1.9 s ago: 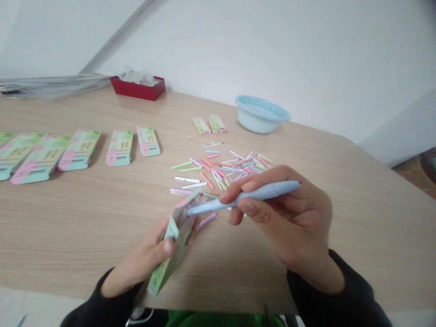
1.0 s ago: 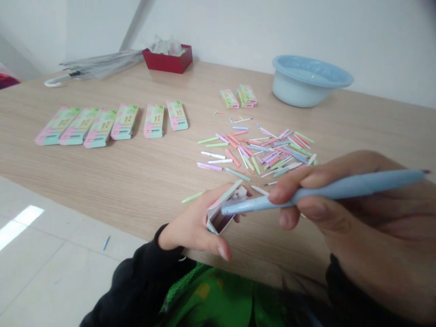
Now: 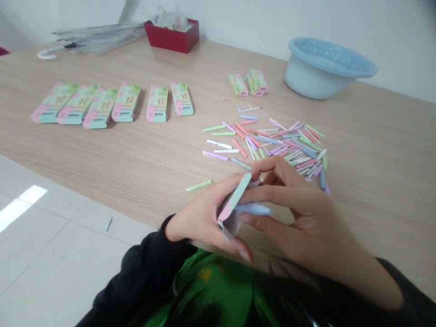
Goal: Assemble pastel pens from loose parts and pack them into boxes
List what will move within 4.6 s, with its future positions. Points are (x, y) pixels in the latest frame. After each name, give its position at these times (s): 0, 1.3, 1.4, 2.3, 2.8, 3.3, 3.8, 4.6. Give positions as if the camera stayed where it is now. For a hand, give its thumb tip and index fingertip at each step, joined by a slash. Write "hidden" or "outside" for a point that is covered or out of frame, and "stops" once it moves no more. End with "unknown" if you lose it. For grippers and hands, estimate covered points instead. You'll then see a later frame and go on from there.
pastel pen box: (233, 211) (231, 212) (231, 211) (230, 207) (230, 206) (167, 151) (151, 152) (152, 151)
left hand: (254, 270)/(264, 185) (250, 278)/(255, 203) (249, 272)/(255, 200) (249, 270)/(253, 192) (254, 257)/(257, 192) (188, 175)/(185, 140) (186, 163)/(182, 142) (226, 184)/(223, 180)
right hand: (246, 211)/(235, 211) (248, 221)/(235, 214) (251, 218)/(236, 209) (249, 224)/(233, 194) (263, 212)/(247, 183) (278, 204)/(267, 199) (272, 206)/(261, 206) (280, 191)/(268, 190)

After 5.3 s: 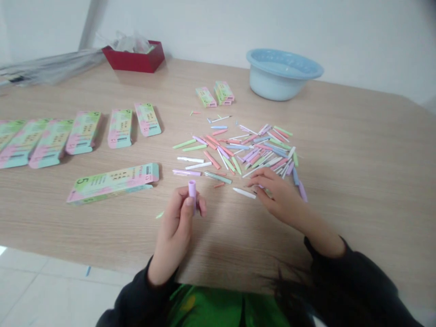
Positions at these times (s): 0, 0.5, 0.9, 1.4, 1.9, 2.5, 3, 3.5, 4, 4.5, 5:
purple pen barrel: (193, 195) (192, 207) (192, 209) (197, 206) (201, 195) (209, 205) (221, 210) (209, 211) (203, 203) (220, 206) (206, 208)
small purple pen plunger: hidden hidden hidden (242, 152) (225, 191) (228, 205) (226, 204) hidden hidden hidden (224, 208)
left hand: (194, 195)/(200, 202) (198, 208)/(202, 213) (196, 210)/(197, 218) (201, 206)/(204, 215) (211, 196)/(215, 204) (224, 207)/(219, 223) (224, 211)/(233, 222) (212, 200)/(228, 217) (210, 190)/(224, 193) (224, 212)/(231, 203) (212, 205)/(211, 210)
right hand: (260, 188)/(246, 188) (270, 159)/(257, 164) (244, 156)/(242, 158) (242, 152)/(241, 155) (230, 187)/(227, 196) (228, 206)/(223, 212) (231, 203)/(227, 216) (239, 201)/(220, 197) (251, 194)/(238, 193) (234, 205)/(225, 186) (222, 210)/(216, 213)

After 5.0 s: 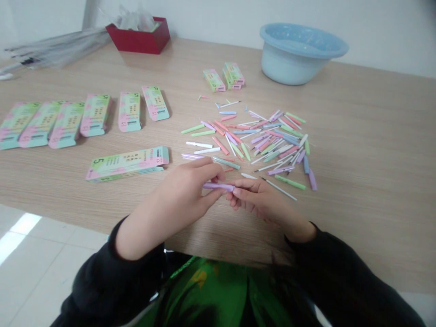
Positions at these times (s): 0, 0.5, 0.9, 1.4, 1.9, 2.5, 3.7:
purple pen barrel: (217, 186) (215, 190) (217, 188) (172, 140) (176, 141) stops
small purple pen plunger: (234, 189) (233, 193) (233, 193) (246, 183) (245, 181) (244, 183) (243, 187)
left hand: (222, 185)/(221, 190) (221, 189)/(221, 194) (222, 188)/(222, 193) (179, 138)/(177, 142) (185, 136)/(181, 132) (240, 184)/(236, 199) (244, 191)/(236, 213)
right hand: (231, 191)/(225, 193) (235, 196)/(230, 193) (232, 195)/(226, 195) (245, 185)/(245, 189) (245, 183)/(242, 185) (247, 184)/(236, 185) (251, 188)/(241, 191)

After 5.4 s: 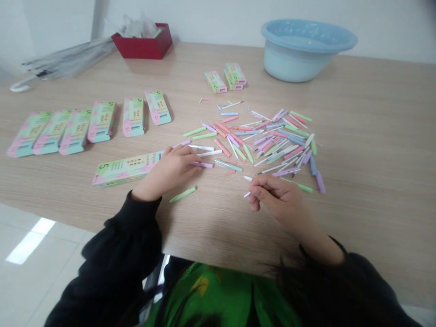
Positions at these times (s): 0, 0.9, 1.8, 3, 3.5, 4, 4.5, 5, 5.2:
small purple pen plunger: (247, 194) (264, 185) hidden hidden (257, 184) (334, 200) (354, 223) (339, 225) (332, 226)
purple pen barrel with clip: (202, 164) (248, 187) (234, 186) (226, 192) (198, 162) stops
left hand: (200, 165)/(203, 164) (242, 194)/(247, 193) (234, 184)/(246, 188) (233, 196)/(231, 198) (207, 165)/(205, 165) unknown
right hand: (250, 188)/(251, 197) (274, 181)/(270, 185) (267, 186)/(250, 174) (244, 195)/(234, 192) (260, 190)/(253, 190) (336, 205)/(325, 200) (359, 225)/(345, 229) (347, 242)/(325, 243) (349, 238)/(329, 243)

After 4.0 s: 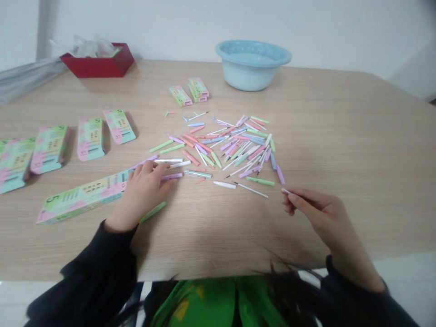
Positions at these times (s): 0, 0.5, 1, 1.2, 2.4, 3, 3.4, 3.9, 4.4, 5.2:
small purple pen plunger: (286, 192) (309, 208) (293, 213) (285, 215) (287, 207) (265, 201) (249, 199) (218, 190) hidden hidden
purple pen barrel with clip: hidden hidden hidden hidden hidden (241, 189) (230, 201) (215, 201) (200, 186) (205, 192)
right hand: (287, 195)/(281, 192) (312, 209)/(304, 214) (299, 226)/(283, 232) (298, 222)/(284, 231) (293, 208)/(285, 213) (273, 201)/(264, 202) (257, 199)/(246, 202) (221, 199)/(216, 190) (215, 193)/(203, 179) (212, 191)/(204, 173)

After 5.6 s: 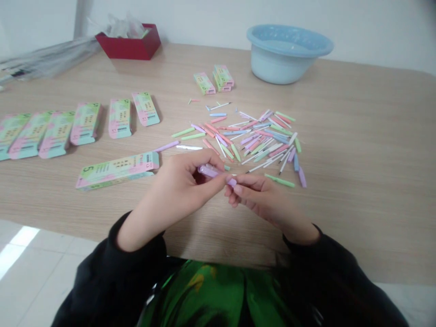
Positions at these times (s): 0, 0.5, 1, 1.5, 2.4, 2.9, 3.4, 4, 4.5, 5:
small purple pen plunger: hidden hidden (246, 173) (236, 182) hidden hidden hidden hidden hidden hidden
purple pen barrel with clip: (217, 174) (213, 180) (212, 168) (222, 170) (233, 178) (233, 184) (233, 178) (215, 178) (227, 185) (224, 182)
white ink refill: (273, 188) (273, 188) (273, 188) (273, 188) (273, 188) (273, 188) hidden hidden (266, 190) (270, 179)
white pen barrel: (243, 178) (243, 178) (243, 178) (243, 178) (243, 178) (243, 178) (243, 178) (243, 178) (242, 180) (235, 185)
left hand: (230, 176)/(226, 184) (224, 174)/(218, 185) (222, 167)/(218, 174) (230, 174)/(226, 179) (237, 181)/(237, 188) (237, 187)/(244, 188) (236, 181)/(246, 188) (223, 179)/(223, 183) (229, 186)/(229, 192) (227, 183)/(230, 186)
right hand: (232, 187)/(226, 189) (237, 185)/(237, 193) (243, 174)/(241, 176) (235, 177)/(227, 179) (234, 182)/(228, 181) (235, 178)/(229, 179) (241, 172)/(238, 171) (257, 170)/(246, 165) (268, 186)/(267, 188) (274, 181)/(262, 166)

